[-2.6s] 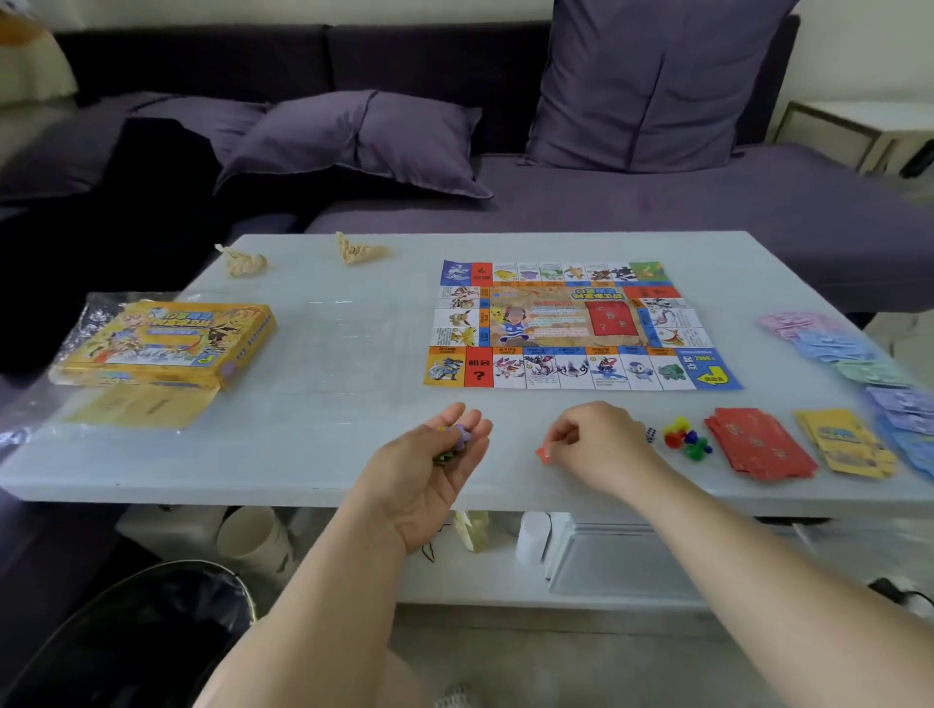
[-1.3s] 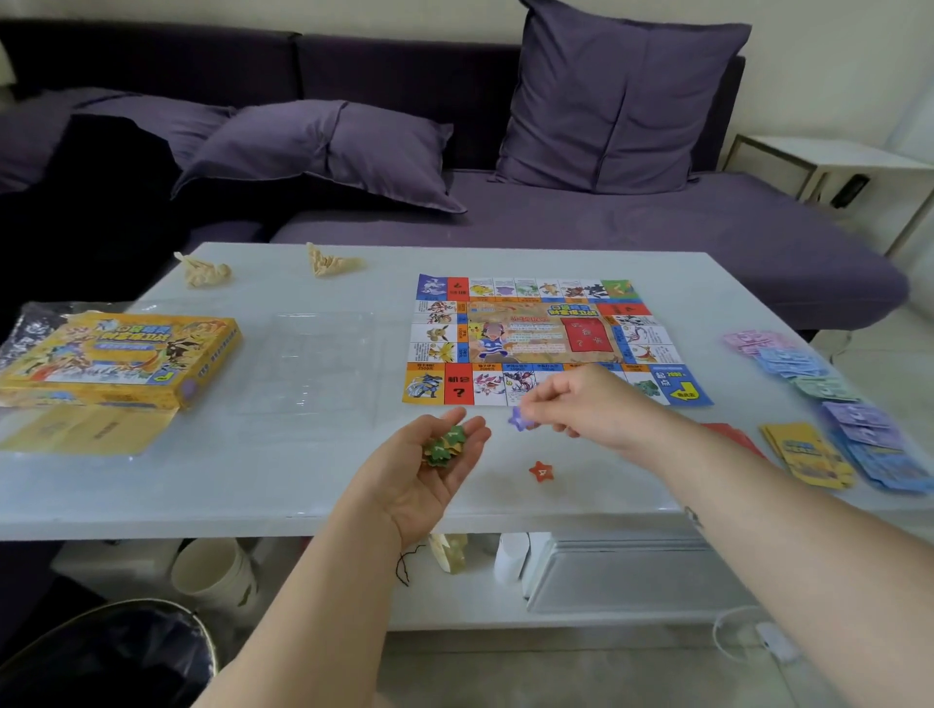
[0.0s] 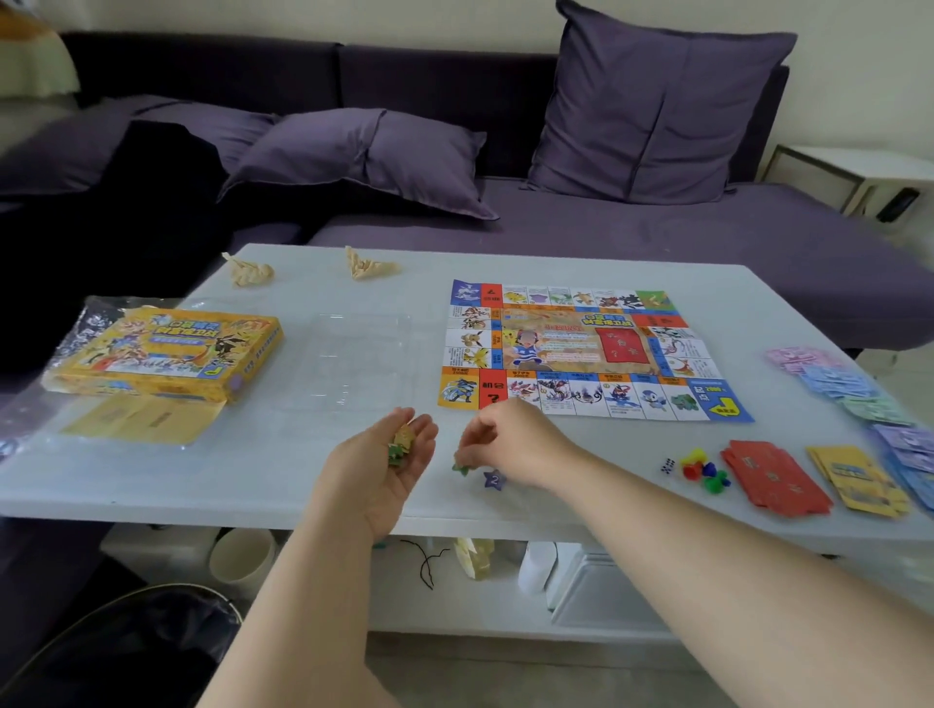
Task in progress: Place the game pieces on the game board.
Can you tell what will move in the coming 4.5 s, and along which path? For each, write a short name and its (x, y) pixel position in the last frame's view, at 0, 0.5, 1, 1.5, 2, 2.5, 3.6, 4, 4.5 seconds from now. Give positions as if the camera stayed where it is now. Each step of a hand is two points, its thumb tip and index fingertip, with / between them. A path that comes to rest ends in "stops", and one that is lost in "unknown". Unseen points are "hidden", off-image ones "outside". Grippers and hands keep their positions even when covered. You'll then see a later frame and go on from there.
handful of star tokens: (398, 447) (439, 452) (475, 468) (459, 455) (454, 448) (407, 444) (463, 473) (441, 467) (460, 477)
yellow star token: hidden (449, 439) (487, 460) (527, 481) (527, 481) (527, 481) (527, 481) hidden hidden
yellow star token: hidden hidden hidden hidden hidden (415, 432) (473, 443) (526, 479) (534, 482)
left hand: (408, 410)/(420, 416) (449, 444)/(471, 425) (492, 450)/(511, 444) (465, 420)/(493, 431) (467, 448)/(489, 442) (418, 436)/(431, 443) (478, 454)/(494, 460) (457, 435)/(472, 440) (478, 457)/(501, 454)
right hand: (452, 458)/(455, 460) (472, 414)/(465, 416) (493, 444)/(492, 450) (522, 428)/(519, 437) (464, 436)/(467, 432) (449, 447)/(456, 442) (469, 436)/(468, 441) (522, 467)/(520, 462) (469, 439)/(470, 438)

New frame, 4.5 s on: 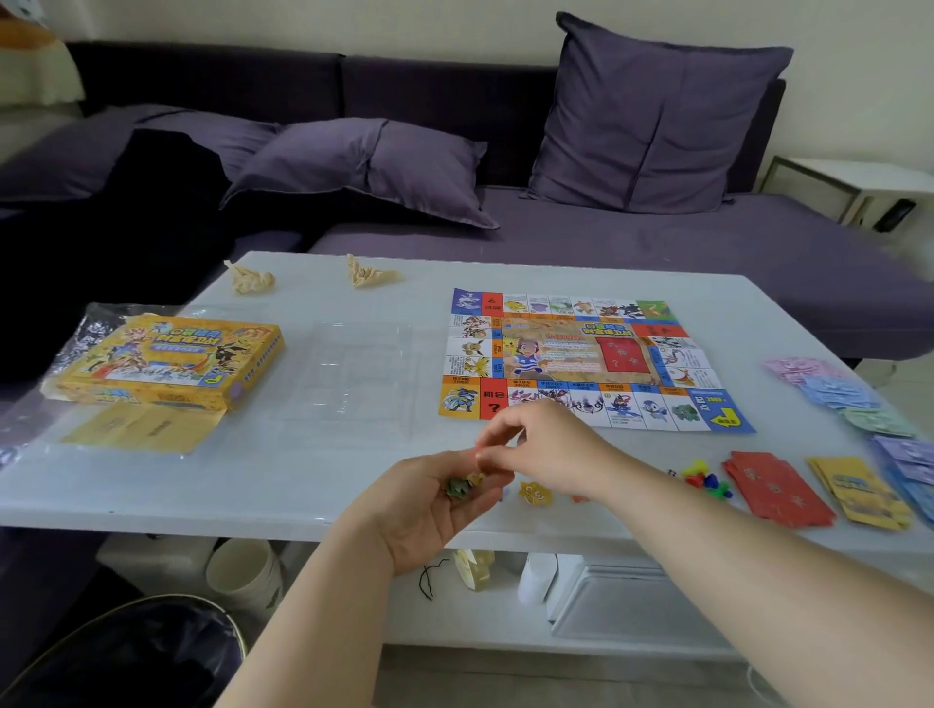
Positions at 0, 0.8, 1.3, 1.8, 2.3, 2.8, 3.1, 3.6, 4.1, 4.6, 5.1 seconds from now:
handful of star tokens: (461, 488) (470, 492) (460, 474) (455, 475) (457, 482) (426, 470) (451, 476) (439, 471) (412, 470) (436, 477) (448, 493)
yellow star token: hidden (501, 463) (517, 430) (535, 492) hidden hidden hidden hidden hidden hidden hidden
purple star token: hidden hidden (475, 460) (467, 456) (474, 455) (491, 488) (495, 492) (495, 492) (495, 492) (495, 492) hidden
green star token: hidden hidden hidden hidden hidden hidden hidden (459, 436) (460, 484) stops
purple star token: hidden hidden hidden hidden hidden hidden hidden (449, 457) (427, 442) (479, 443) (498, 492)
purple star token: hidden hidden hidden hidden hidden hidden hidden hidden hidden (447, 463) (470, 459)
left hand: (480, 468)/(503, 465) (496, 459)/(508, 465) (478, 449)/(492, 453) (466, 463)/(483, 453) (475, 468)/(499, 456) (436, 446)/(447, 440) (466, 442)/(477, 447) (446, 466)/(467, 446) (426, 455)/(439, 449) (448, 474)/(460, 454) (465, 468)/(484, 456)
right hand: (471, 450)/(471, 448) (500, 450)/(499, 452) (516, 427)/(513, 433) (515, 427)/(507, 429) (464, 459)/(463, 451) (487, 480)/(483, 477) (462, 445)/(457, 436) (462, 427)/(462, 434) (444, 422)/(450, 443) (472, 439)/(472, 442) (460, 454)/(453, 461)

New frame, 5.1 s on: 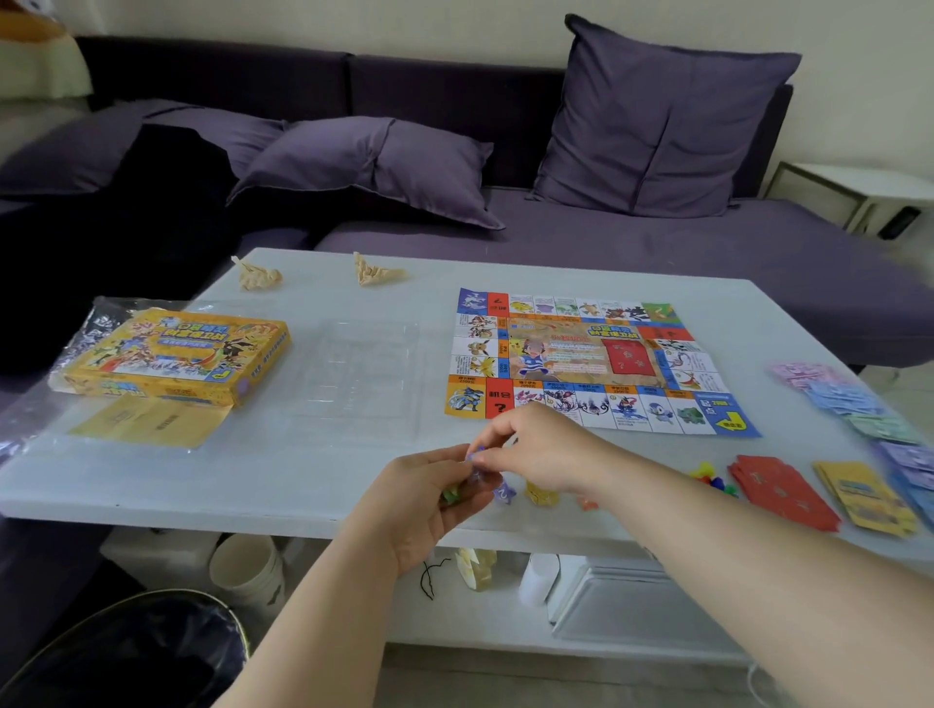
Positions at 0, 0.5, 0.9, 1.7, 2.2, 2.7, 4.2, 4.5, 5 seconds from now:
handful of star tokens: (455, 492) (425, 472) (466, 475) (462, 484) (477, 484) (492, 483) (450, 469) (452, 466) (470, 465)
purple star token: (477, 458) (502, 490) hidden hidden hidden hidden hidden hidden hidden
purple star token: hidden hidden hidden hidden hidden hidden (507, 446) (504, 490) (504, 490)
left hand: (472, 467)/(491, 455) (428, 471)/(449, 437) (475, 467)/(503, 449) (481, 473)/(511, 446) (487, 457)/(519, 452) (499, 454)/(515, 461) (452, 451)/(473, 447) (456, 464)/(468, 444) (479, 464)/(491, 454)
right hand: (468, 453)/(460, 459) (496, 480)/(489, 466) (463, 491)/(449, 445) (462, 481)/(452, 463) (481, 466)/(486, 445) (498, 468)/(500, 469) (502, 441)/(498, 443) (508, 451)/(502, 450) (479, 450)/(481, 453)

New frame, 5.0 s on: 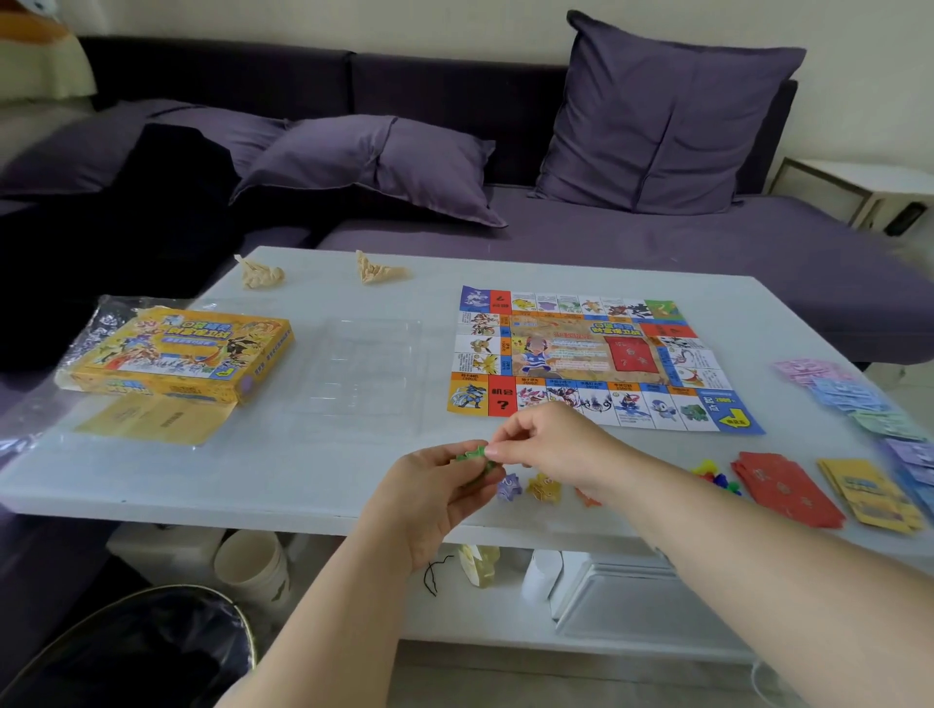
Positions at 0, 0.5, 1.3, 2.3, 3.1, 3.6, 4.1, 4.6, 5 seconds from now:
handful of star tokens: (473, 461) (465, 461) (459, 458) (409, 452) (501, 450) (527, 463) (498, 462) (463, 460) (459, 457)
red star token: hidden hidden hidden hidden (582, 468) (591, 494) (591, 494) (591, 494) hidden
purple star token: hidden hidden hidden hidden hidden hidden (500, 460) (523, 451) (508, 485)
left hand: (481, 461)/(494, 451) (473, 464)/(483, 454) (461, 466)/(473, 459) (410, 432)/(433, 429) (502, 450)/(516, 445) (538, 469)/(550, 469) (499, 467)/(516, 455) (467, 444)/(483, 443) (451, 447)/(480, 444)
right hand: (482, 447)/(484, 450) (474, 446)/(464, 441) (470, 446)/(465, 446) (466, 449)/(457, 433) (572, 470)/(576, 468) (529, 463)/(539, 471) (548, 445)/(549, 447) (507, 445)/(512, 450) (488, 434)/(491, 440)

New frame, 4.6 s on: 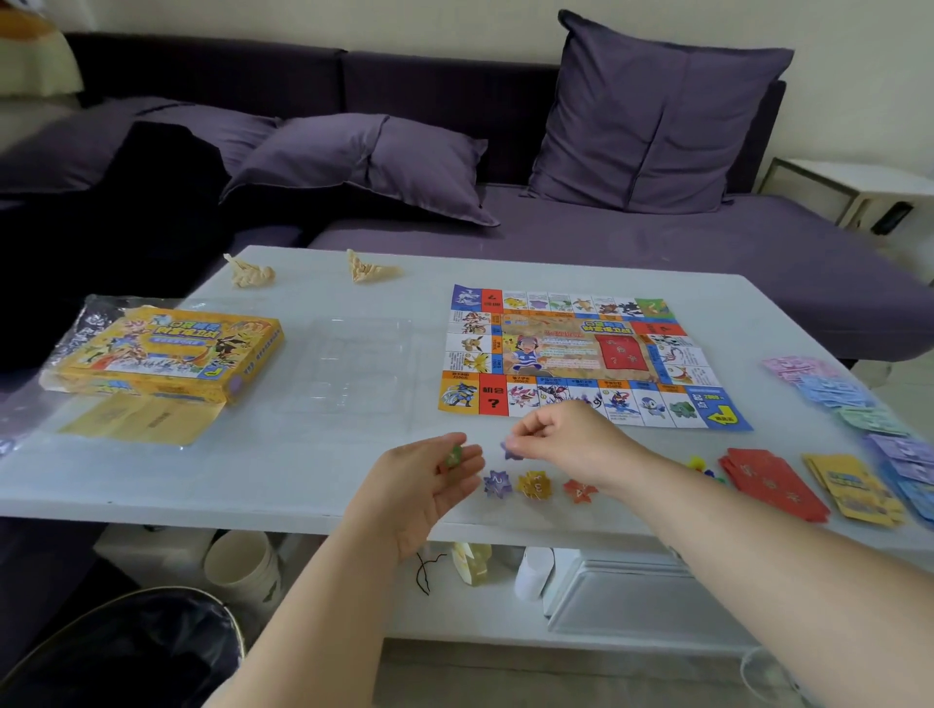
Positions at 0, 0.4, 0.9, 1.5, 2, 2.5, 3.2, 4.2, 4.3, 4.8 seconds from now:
stack of red cards: (773, 483) (773, 483) (773, 483) (773, 483) (773, 483) (773, 483) (773, 483) (801, 481) stops
handful of star tokens: (452, 458) (449, 455) (449, 452) (461, 455) (524, 467) hidden hidden hidden hidden hidden
purple star token: (512, 448) (497, 483) (497, 483) (497, 483) hidden hidden hidden hidden hidden hidden
left hand: (457, 442)/(472, 440) (441, 445)/(470, 442) (449, 456)/(472, 446) (452, 451)/(459, 443) (528, 475)/(546, 454) (569, 435)/(564, 391) (514, 411)/(521, 387) (794, 471)/(819, 453) (807, 482)/(836, 468) (809, 498)/(840, 487)
right hand: (497, 443)/(501, 448) (477, 431)/(481, 438) (448, 442)/(450, 449) (448, 428)/(442, 435) (526, 449)/(523, 460) (561, 419)/(549, 421) (573, 465)/(570, 458) (801, 459)/(775, 443) (803, 457)/(774, 441) (811, 454)/(783, 441)

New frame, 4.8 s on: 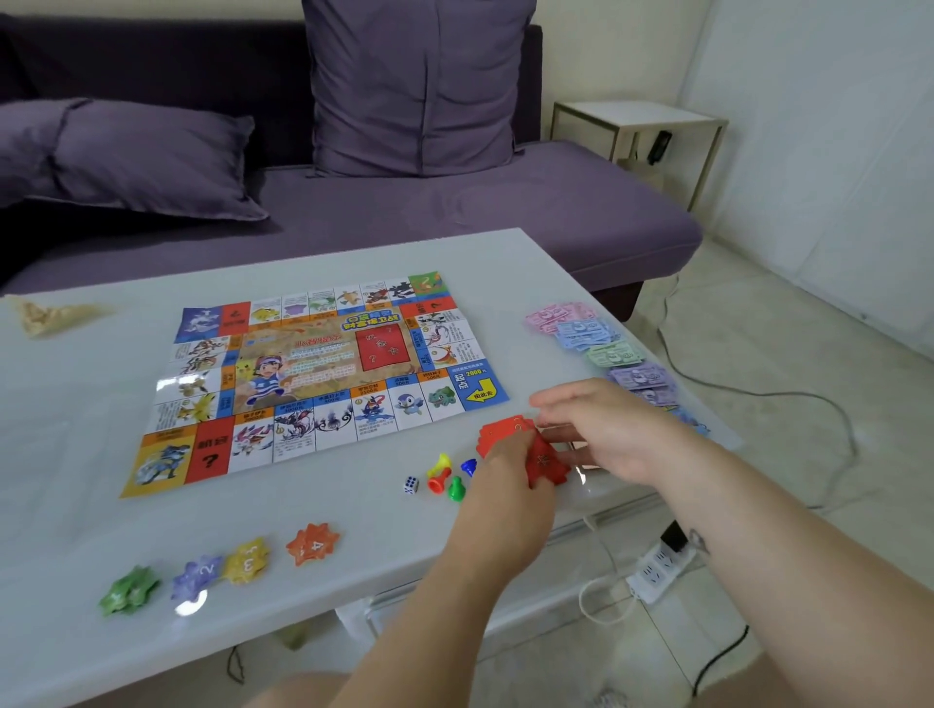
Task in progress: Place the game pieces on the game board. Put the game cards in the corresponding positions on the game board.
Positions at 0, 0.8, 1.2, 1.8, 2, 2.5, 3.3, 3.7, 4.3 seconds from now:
stack of red cards: (528, 450) (524, 442) (520, 438) (387, 392) (326, 444) (308, 467) (334, 424) (350, 446) (369, 435)
left hand: (536, 473)/(564, 449) (526, 473)/(557, 417) (521, 465)/(530, 390) (355, 408)/(377, 379) (283, 447)/(318, 418) (265, 478)/(289, 428) (335, 434)/(340, 427) (378, 438)/(395, 438) (367, 413)/(425, 406)
right hand: (543, 419)/(524, 409) (524, 425)/(499, 432) (513, 433)/(496, 416) (400, 401)/(404, 346) (339, 445)/(294, 399) (334, 456)/(281, 416) (305, 504)/(323, 348) (325, 514)/(306, 378) (337, 489)/(310, 387)

